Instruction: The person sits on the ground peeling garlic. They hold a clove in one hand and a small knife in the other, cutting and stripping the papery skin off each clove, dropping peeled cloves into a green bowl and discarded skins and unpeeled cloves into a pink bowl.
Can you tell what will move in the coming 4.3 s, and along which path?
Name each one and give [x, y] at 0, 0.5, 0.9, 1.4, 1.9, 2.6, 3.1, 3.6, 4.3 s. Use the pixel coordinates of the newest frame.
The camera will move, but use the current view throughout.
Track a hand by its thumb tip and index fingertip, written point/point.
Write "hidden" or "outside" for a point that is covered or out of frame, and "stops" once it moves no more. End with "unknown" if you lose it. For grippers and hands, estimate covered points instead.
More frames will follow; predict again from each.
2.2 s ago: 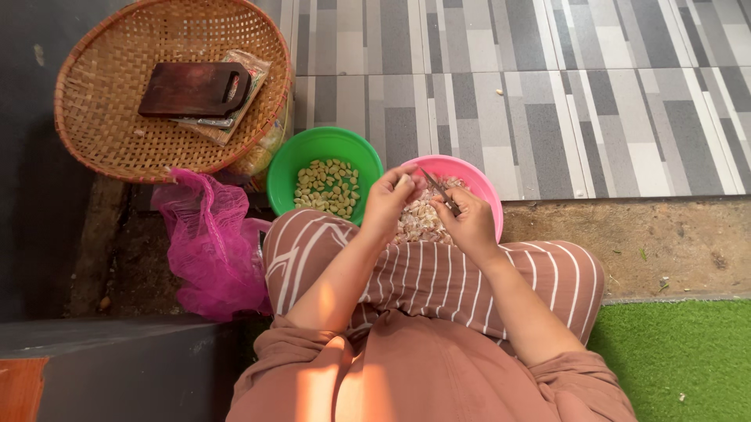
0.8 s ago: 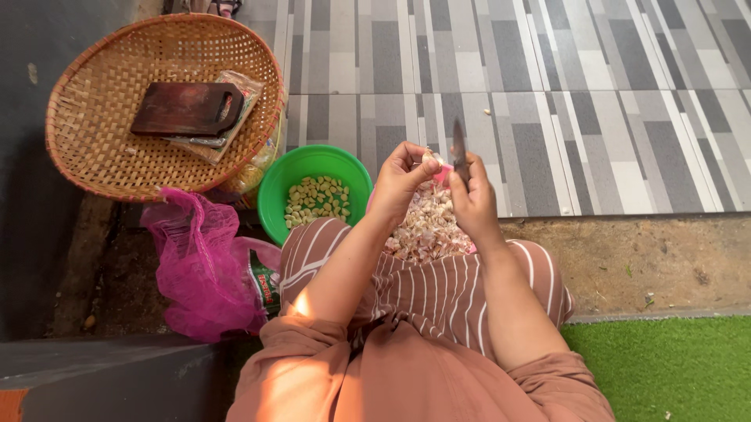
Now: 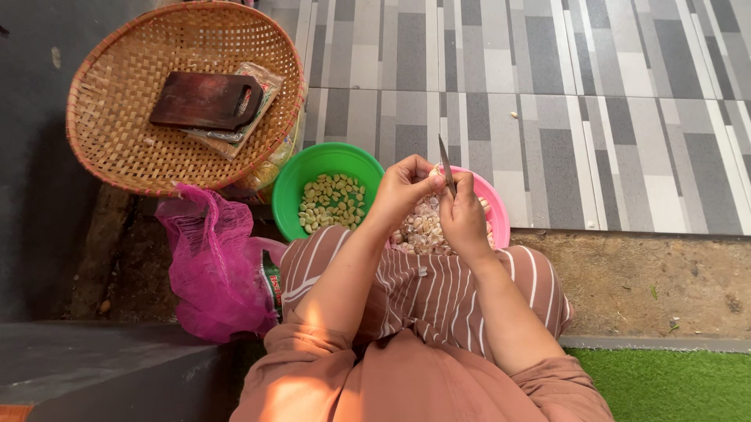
small dark knife: [447, 170] [480, 164] [477, 165] [465, 171] [466, 171] [492, 163] [489, 169] [486, 174] [468, 176]
garlic clove: [437, 175] [449, 178] [450, 178] [453, 181] [457, 175] [459, 178] [459, 185] [451, 172] [459, 184]
left hand: [441, 177]/[437, 174] [449, 176]/[453, 172] [454, 183]/[449, 177] [453, 185]/[455, 179] [452, 176]/[450, 164] [461, 186]/[459, 172] [462, 191]/[461, 181] [450, 174]/[453, 164] [459, 190]/[459, 180]
right hand: [443, 188]/[450, 183] [478, 179]/[477, 173] [469, 188]/[469, 176] [467, 192]/[467, 186] [467, 189]/[471, 179] [484, 186]/[485, 167] [469, 192]/[474, 179] [483, 188]/[485, 179] [470, 195]/[472, 181]

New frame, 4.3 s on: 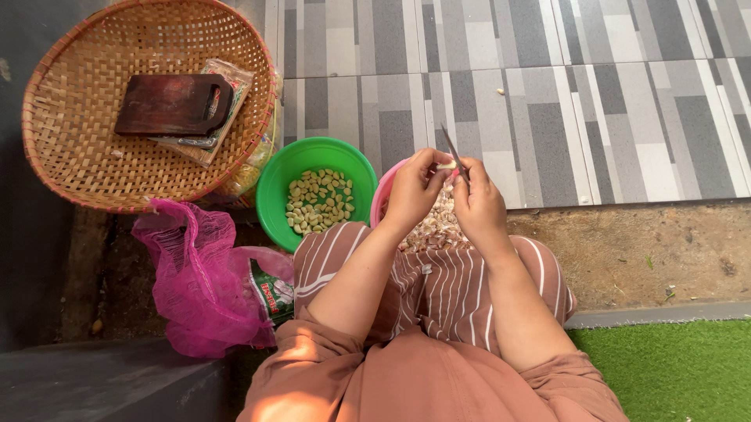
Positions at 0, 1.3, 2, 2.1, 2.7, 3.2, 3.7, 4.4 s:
small dark knife: [455, 157] [495, 145] [493, 135] [486, 137] [490, 131] [489, 129] [497, 144] [488, 182]
garlic clove: [446, 165] [352, 137] hidden hidden hidden hidden hidden hidden
left hand: [447, 172]/[446, 162] [365, 137]/[345, 133] [321, 284]/[321, 291] [324, 287]/[327, 294] [260, 229]/[267, 232] [428, 246]/[426, 227] [428, 277]/[430, 277] [436, 245]/[429, 213]
right hand: [459, 177]/[459, 161] [490, 163]/[493, 151] [481, 163]/[490, 142] [477, 163]/[488, 139] [481, 159]/[491, 136] [477, 151]/[488, 130] [485, 165]/[496, 145] [480, 201]/[485, 178]

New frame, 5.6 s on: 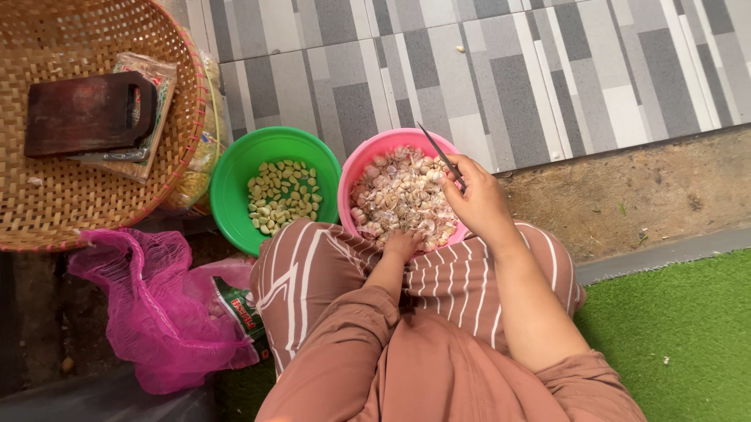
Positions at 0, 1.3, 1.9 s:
small dark knife: [444, 157] [424, 112] [416, 128]
left hand: [425, 236]/[426, 228] [408, 134]/[402, 120] [401, 125]/[402, 133]
right hand: [443, 179]/[446, 157] [406, 132]/[405, 122] [398, 152]/[401, 131]

